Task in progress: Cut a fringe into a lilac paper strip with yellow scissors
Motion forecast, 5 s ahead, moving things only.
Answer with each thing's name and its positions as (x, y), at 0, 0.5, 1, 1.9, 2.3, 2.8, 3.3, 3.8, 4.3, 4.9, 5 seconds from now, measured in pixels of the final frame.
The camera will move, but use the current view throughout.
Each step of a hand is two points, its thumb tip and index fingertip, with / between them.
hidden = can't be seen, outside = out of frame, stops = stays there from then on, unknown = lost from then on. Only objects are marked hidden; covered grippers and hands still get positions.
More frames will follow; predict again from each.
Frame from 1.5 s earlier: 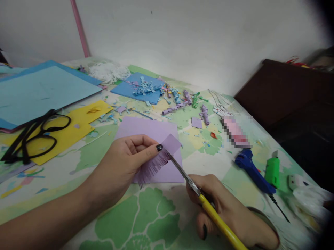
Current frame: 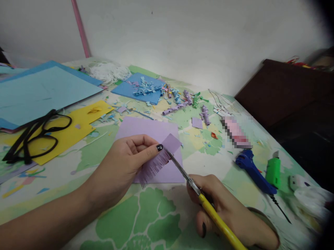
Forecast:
lilac fringed paper strip: (158, 160) (158, 160) (158, 160) (158, 162) (154, 154) (158, 158) stops
left hand: (167, 146)/(162, 151) (165, 146)/(162, 152) (166, 145)/(163, 151) (166, 148)/(163, 154) (160, 140)/(164, 145) (166, 146)/(164, 152) (164, 145)/(164, 152) (166, 146)/(164, 153) stops
right hand: (186, 226)/(204, 211) (182, 229)/(203, 212) (183, 227)/(203, 211) (198, 231)/(200, 215) (196, 242)/(208, 213) (205, 249)/(213, 209) outside/(211, 211) outside/(211, 208) (197, 245)/(213, 207) (201, 235)/(202, 211) (199, 235)/(204, 211)

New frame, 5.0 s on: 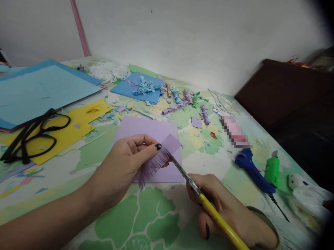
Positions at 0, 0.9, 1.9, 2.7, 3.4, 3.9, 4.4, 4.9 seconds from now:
right hand: (198, 234)/(204, 210) (185, 227)/(200, 212) (182, 229)/(198, 215) (181, 225)/(201, 213) (192, 242)/(204, 209) (199, 248)/(212, 208) (200, 249)/(208, 210) (201, 233)/(202, 213)

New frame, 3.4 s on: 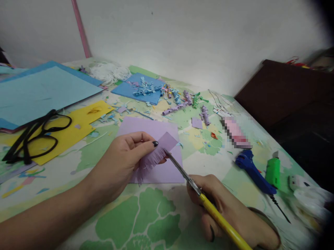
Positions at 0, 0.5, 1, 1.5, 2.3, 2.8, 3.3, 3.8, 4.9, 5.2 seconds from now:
lilac fringed paper strip: (156, 155) (157, 159) (158, 159) (158, 159) (157, 158) (157, 158) (157, 158) (158, 160) stops
left hand: (162, 142)/(160, 148) (165, 146)/(163, 151) (166, 146)/(166, 152) (165, 146)/(164, 151) (165, 146)/(162, 151) (166, 146)/(163, 151) (166, 145)/(165, 149) (166, 148)/(166, 153) stops
right hand: (192, 242)/(204, 209) (199, 248)/(212, 209) (199, 249)/(208, 211) (200, 233)/(202, 214) (184, 224)/(205, 207) (182, 223)/(204, 207) (180, 222)/(204, 208) (193, 225)/(198, 214) (179, 223)/(202, 213) (185, 231)/(207, 208)

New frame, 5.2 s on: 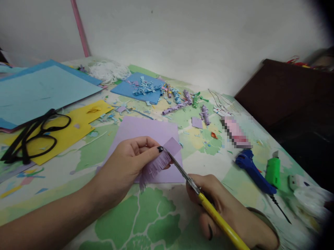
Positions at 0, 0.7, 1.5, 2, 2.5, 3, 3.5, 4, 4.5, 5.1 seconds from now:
lilac fringed paper strip: (159, 161) (154, 153) (157, 159) stops
left hand: (168, 149)/(165, 154) (160, 139)/(160, 143) (166, 145)/(165, 151) stops
right hand: (186, 232)/(208, 209) (194, 241)/(207, 205) (188, 240)/(212, 209) (189, 244)/(211, 211) (185, 230)/(207, 208) (183, 223)/(205, 210) (180, 218)/(200, 210) (183, 218)/(204, 208) (184, 224)/(203, 209) (196, 229)/(210, 204)

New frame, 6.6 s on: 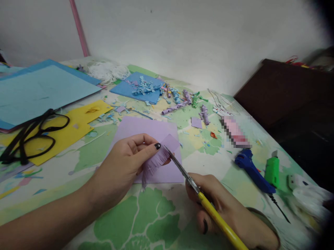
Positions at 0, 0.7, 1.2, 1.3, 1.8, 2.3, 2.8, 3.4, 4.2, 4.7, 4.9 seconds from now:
lilac fringed paper strip: (158, 158) (157, 158) (157, 158) (157, 158) (157, 158) (157, 155) (158, 158) (159, 157) (158, 157) (152, 152) (152, 154)
scissors with yellow and red handles: (201, 196) (201, 197) (200, 196) (200, 196) (200, 196) (204, 196) (203, 195) (204, 195) (203, 196) (203, 195) (210, 178)
left hand: (166, 145)/(163, 149) (165, 143)/(163, 148) (164, 144)/(163, 149) (164, 144)/(163, 149) (164, 143)/(163, 149) (162, 142)/(163, 146) (167, 145)/(167, 149) (165, 143)/(166, 149) (165, 145)/(164, 150) (160, 139)/(159, 142) (163, 142)/(159, 148)
right hand: (185, 228)/(205, 209) (182, 218)/(200, 213) (182, 221)/(201, 212) (182, 219)/(201, 210) (180, 219)/(202, 209) (190, 228)/(209, 209) (193, 235)/(209, 207) (197, 226)/(209, 205) (188, 231)/(208, 207) (188, 233)/(211, 204) (192, 183)/(201, 177)

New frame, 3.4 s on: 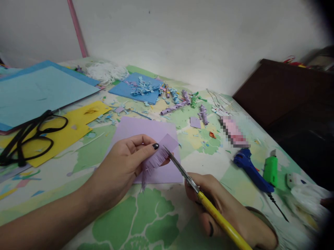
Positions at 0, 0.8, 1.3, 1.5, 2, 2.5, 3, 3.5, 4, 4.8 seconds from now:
lilac fringed paper strip: (157, 158) (156, 158) (150, 153) (150, 155) (157, 164) (168, 187) (172, 173) (178, 162) (175, 164) (177, 173)
scissors with yellow and red handles: (201, 195) (201, 195) (201, 194) (208, 178) (204, 165) (230, 189) stops
left hand: (163, 143)/(164, 149) (163, 145)/(163, 150) (158, 139)/(157, 142) (161, 142)/(157, 148) (164, 158)/(164, 157) (174, 188)/(175, 185) (164, 166)/(166, 161) (160, 150)/(160, 142) (159, 143)/(161, 142) (178, 167)/(173, 159)
right hand: (193, 226)/(206, 205) (185, 230)/(206, 207) (185, 233)/(208, 203) (190, 183)/(199, 176) (209, 160)/(204, 153) (174, 181)/(170, 180) (184, 173)/(183, 175) (202, 170)/(201, 171) (201, 174)/(199, 173) (183, 171)/(181, 173)

